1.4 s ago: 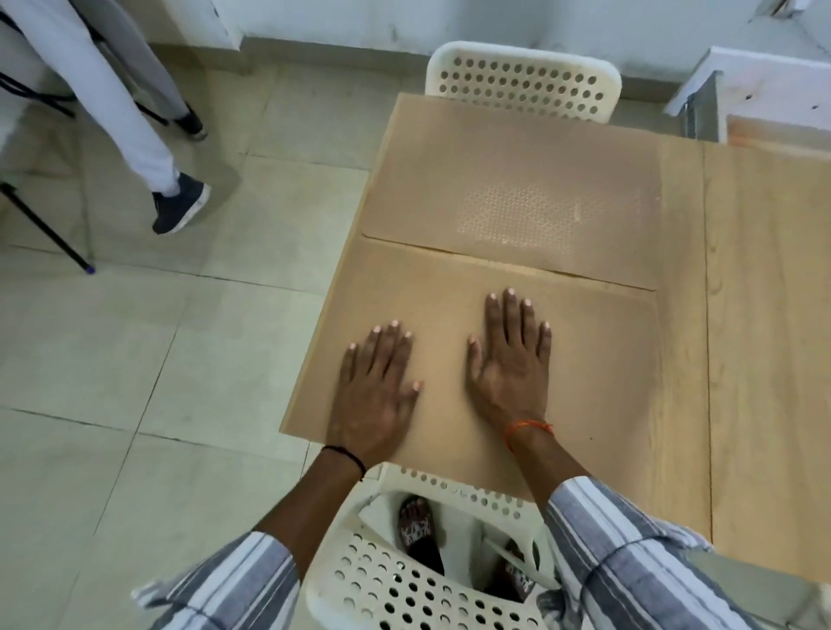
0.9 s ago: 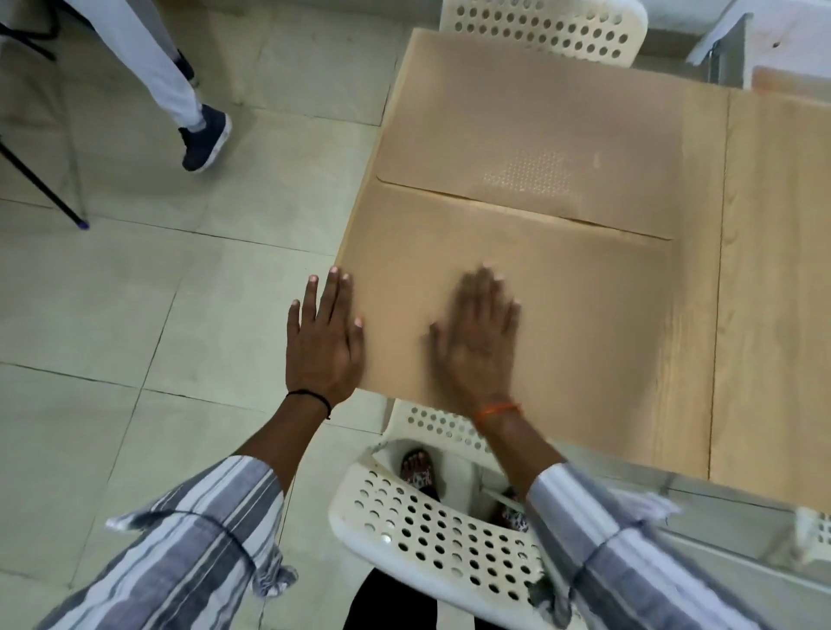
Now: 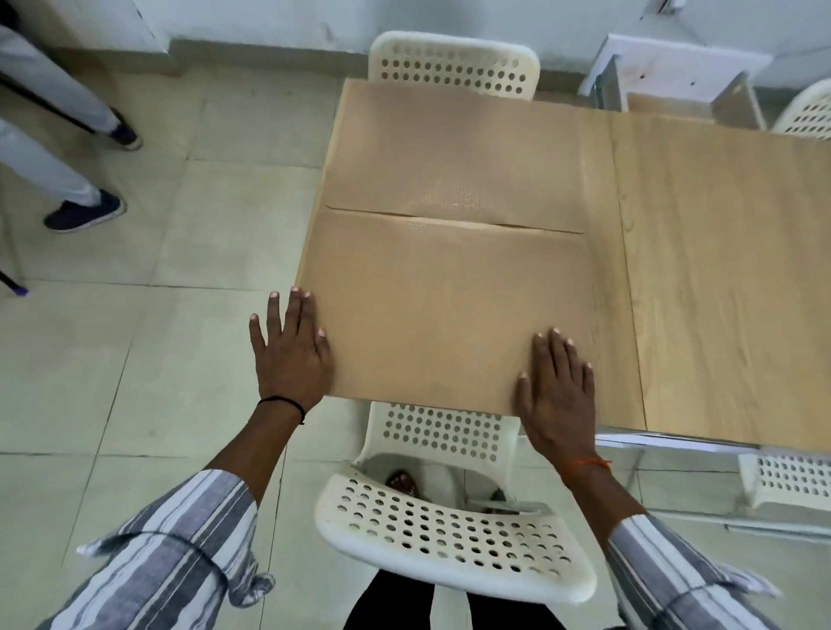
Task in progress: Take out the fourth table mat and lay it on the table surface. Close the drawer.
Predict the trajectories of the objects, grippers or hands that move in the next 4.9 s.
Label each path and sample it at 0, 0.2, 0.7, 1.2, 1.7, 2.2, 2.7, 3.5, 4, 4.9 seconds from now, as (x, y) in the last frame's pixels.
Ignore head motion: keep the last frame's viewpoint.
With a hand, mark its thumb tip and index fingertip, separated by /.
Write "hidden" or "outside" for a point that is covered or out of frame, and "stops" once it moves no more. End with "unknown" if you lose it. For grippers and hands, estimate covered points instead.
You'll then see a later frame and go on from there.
left hand: (316, 334)/(303, 300) (351, 309)/(337, 290) (440, 190)/(422, 119) unknown
right hand: (526, 373)/(543, 339) (525, 334)/(535, 313) (778, 237)/(830, 142) unknown

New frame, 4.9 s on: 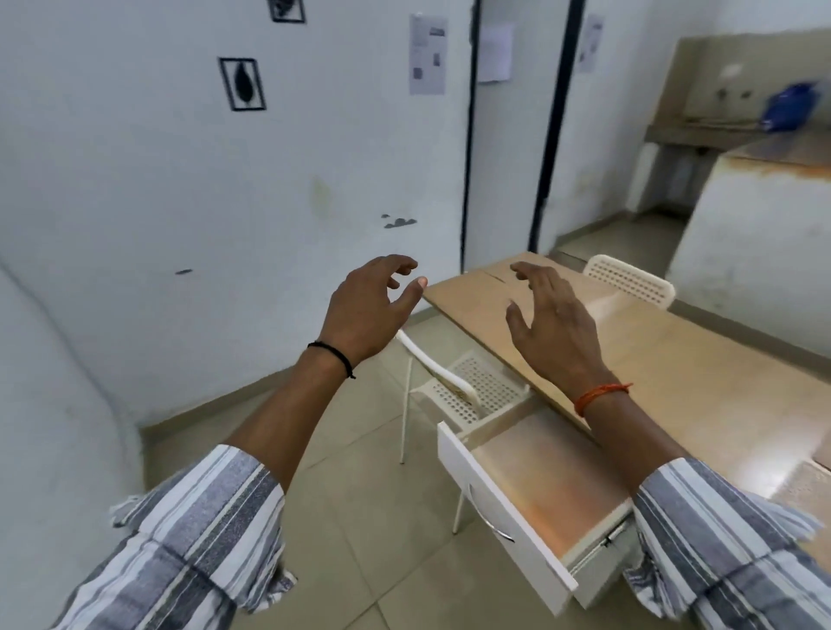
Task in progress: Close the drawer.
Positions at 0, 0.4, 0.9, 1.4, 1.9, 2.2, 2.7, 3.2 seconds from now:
white drawer with metal handle: (539, 483) (539, 483) (539, 483) (539, 483) (539, 483) (557, 443) (574, 423) (572, 398)
left hand: (422, 277)/(417, 265) (473, 315)/(473, 312) (486, 414)/(488, 417) (452, 425)/(455, 435) (462, 413)/(466, 434) (494, 395)/(497, 414) (527, 374)/(538, 384) (569, 355)/(572, 369)
right hand: (511, 305)/(515, 269) (535, 334)/(544, 310) (537, 475)/(545, 461) (522, 543)/(519, 548) (586, 534)/(552, 536) (625, 502)/(592, 510) (674, 471)/(642, 478) (617, 394)/(613, 400)

